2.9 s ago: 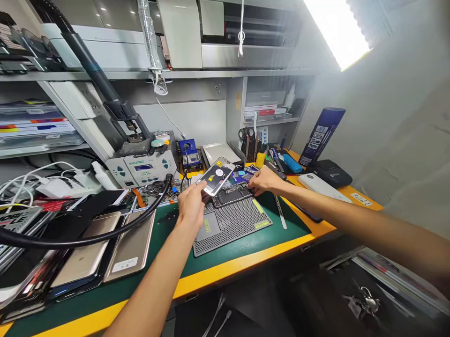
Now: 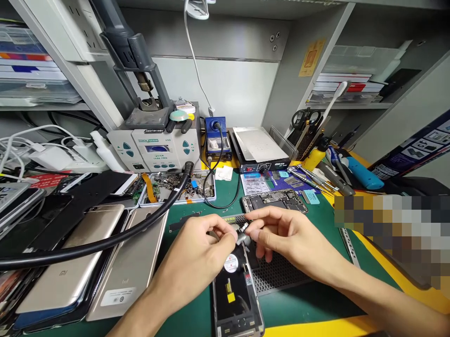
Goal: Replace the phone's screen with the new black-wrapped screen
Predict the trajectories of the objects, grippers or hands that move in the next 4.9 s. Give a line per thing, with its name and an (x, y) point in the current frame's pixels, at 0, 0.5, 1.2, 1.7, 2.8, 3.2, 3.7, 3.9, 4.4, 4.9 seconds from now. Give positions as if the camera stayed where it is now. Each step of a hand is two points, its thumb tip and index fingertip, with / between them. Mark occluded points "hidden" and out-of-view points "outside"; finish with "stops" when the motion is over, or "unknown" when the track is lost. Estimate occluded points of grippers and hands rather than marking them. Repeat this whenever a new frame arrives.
black phone screen with stickers: (235, 286) (235, 286) (235, 286) (235, 286) (235, 286) (235, 286) (234, 282) (234, 281) (233, 276) (233, 277)
small black earpiece speaker with flex cable: (243, 235) (235, 238) (246, 230) hidden hidden hidden (237, 227) (237, 224) (246, 218) (248, 221)
left hand: (238, 236)/(236, 244) (229, 233)/(226, 249) (213, 222)/(212, 226) (238, 232)/(238, 255) (234, 242)/(228, 260) (211, 225)/(218, 226) (222, 238)/(212, 230) (220, 237)/(209, 220) (222, 239)/(216, 238) (224, 229)/(221, 240)
right hand: (251, 233)/(243, 221) (248, 257)/(242, 242) (251, 227)/(253, 230) (249, 251)/(238, 249) (243, 256)/(244, 263) (239, 232)/(242, 240) (238, 223)/(246, 233) (239, 221)/(248, 230) (247, 216)/(256, 229) (250, 219)/(261, 232)

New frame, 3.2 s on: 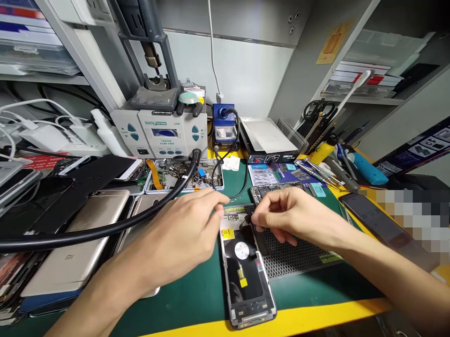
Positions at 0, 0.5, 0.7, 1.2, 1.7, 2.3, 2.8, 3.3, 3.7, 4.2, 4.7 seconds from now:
small black earpiece speaker with flex cable: hidden (250, 216) (251, 213) (261, 207) (264, 210) (253, 218) stops
left hand: (226, 212)/(231, 214) (233, 226)/(221, 219) (232, 225)/(218, 209) (236, 227)/(228, 226) (240, 217)/(235, 228) (242, 219)/(242, 220) (244, 221)/(239, 229) (250, 221)/(240, 233) (252, 221)/(237, 233) (254, 225)/(238, 234) (252, 228)/(239, 234)
right hand: (254, 220)/(257, 228) (251, 212)/(260, 222) (253, 209)/(262, 219) (262, 205)/(271, 218) (266, 208)/(278, 221) (259, 218)/(275, 232) (260, 224)/(272, 235) (258, 225)/(271, 235) (256, 225)/(272, 235) (258, 229)/(274, 236) (255, 229)/(273, 236)

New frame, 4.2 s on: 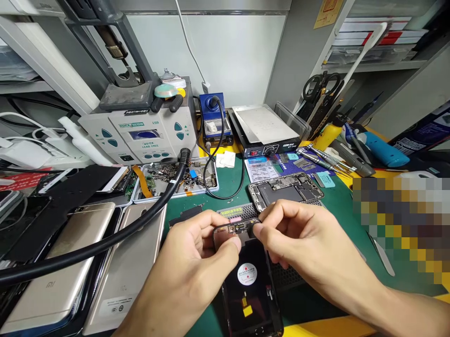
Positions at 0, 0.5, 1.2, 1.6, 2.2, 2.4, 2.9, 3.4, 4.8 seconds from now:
left hand: (249, 236)/(232, 246) (246, 239)/(233, 245) (247, 236)/(233, 245) (244, 231)/(232, 245) (242, 228)/(232, 243) (241, 229)/(235, 243) (244, 230)/(234, 244) (248, 236)/(240, 245) (238, 227)/(230, 232)
right hand: (255, 239)/(274, 247) (251, 239)/(272, 247) (248, 239)/(268, 245) (251, 241)/(268, 248) (250, 236)/(273, 244) (251, 239)/(273, 245) (251, 239)/(274, 245) (250, 241)/(272, 245) (250, 224)/(253, 229)

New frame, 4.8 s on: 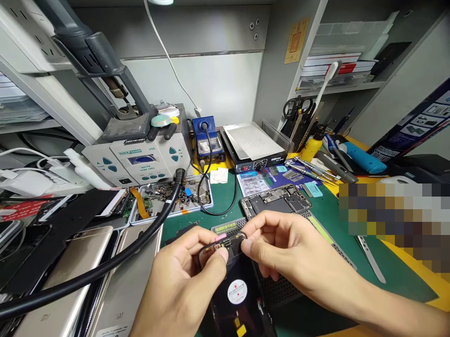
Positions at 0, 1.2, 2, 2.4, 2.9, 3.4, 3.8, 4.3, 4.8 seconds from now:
left hand: (227, 244)/(222, 249) (226, 244)/(224, 254) (233, 244)/(227, 260) (232, 245)/(225, 260) (229, 244)/(225, 264) (235, 244)/(227, 261) (235, 245)/(230, 256) (239, 248)/(233, 261) (239, 249)/(231, 263)
right hand: (235, 240)/(242, 244) (238, 251)/(244, 249) (237, 252)/(231, 246) (235, 249)/(229, 240) (240, 252)/(236, 240) (238, 249)/(244, 247) (241, 252)/(245, 250) (247, 255)/(250, 256) (243, 250)/(252, 255)

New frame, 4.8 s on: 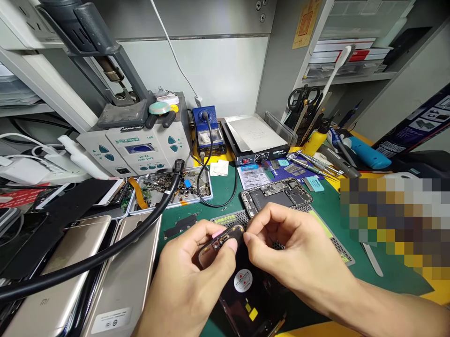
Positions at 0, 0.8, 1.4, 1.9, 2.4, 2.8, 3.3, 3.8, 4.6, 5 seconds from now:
black phone screen with stickers: (243, 284) (240, 285) (237, 292) (239, 290) (239, 288) (238, 287) (240, 290) (240, 291) (240, 286) (240, 284)
small black earpiece speaker with flex cable: (238, 233) (237, 234) (236, 240) (239, 238) (240, 238) (239, 240) (236, 244) (235, 241) (240, 235) (239, 232)
left hand: (239, 240)/(231, 254) (242, 242)/(231, 252) (245, 249)/(233, 258) (242, 245)/(235, 232) (239, 242)/(237, 233) (238, 241)/(237, 239) (239, 244)/(237, 245) (236, 239)/(236, 249) (228, 233)/(235, 230) (232, 234)/(235, 232)
right hand: (243, 241)/(252, 246) (252, 238)/(246, 241) (235, 250)/(247, 257) (242, 239)/(253, 249) (241, 241)/(255, 249) (240, 242)/(257, 252) (235, 246)/(251, 253) (235, 239)/(249, 251) (237, 239)/(240, 227) (244, 236)/(243, 228)

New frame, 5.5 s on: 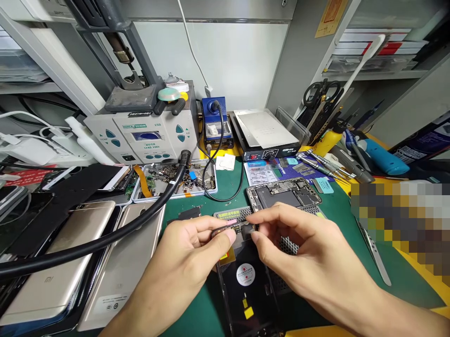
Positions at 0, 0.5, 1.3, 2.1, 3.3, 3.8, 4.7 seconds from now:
black phone screen with stickers: (246, 281) (244, 280) (243, 274) (248, 275) (250, 274) (245, 277) (234, 281)
left hand: (238, 230)/(242, 229) (235, 229)/(239, 228) (236, 223)/(244, 219) (239, 235)/(245, 232) (247, 234)/(251, 228) (239, 231)/(240, 237) (235, 227)/(237, 237)
right hand: (254, 234)/(247, 228) (247, 238)/(248, 224) (239, 239)/(255, 241) (243, 233)/(263, 240) (243, 235)/(262, 239) (244, 232)/(261, 240) (240, 239)/(250, 238)

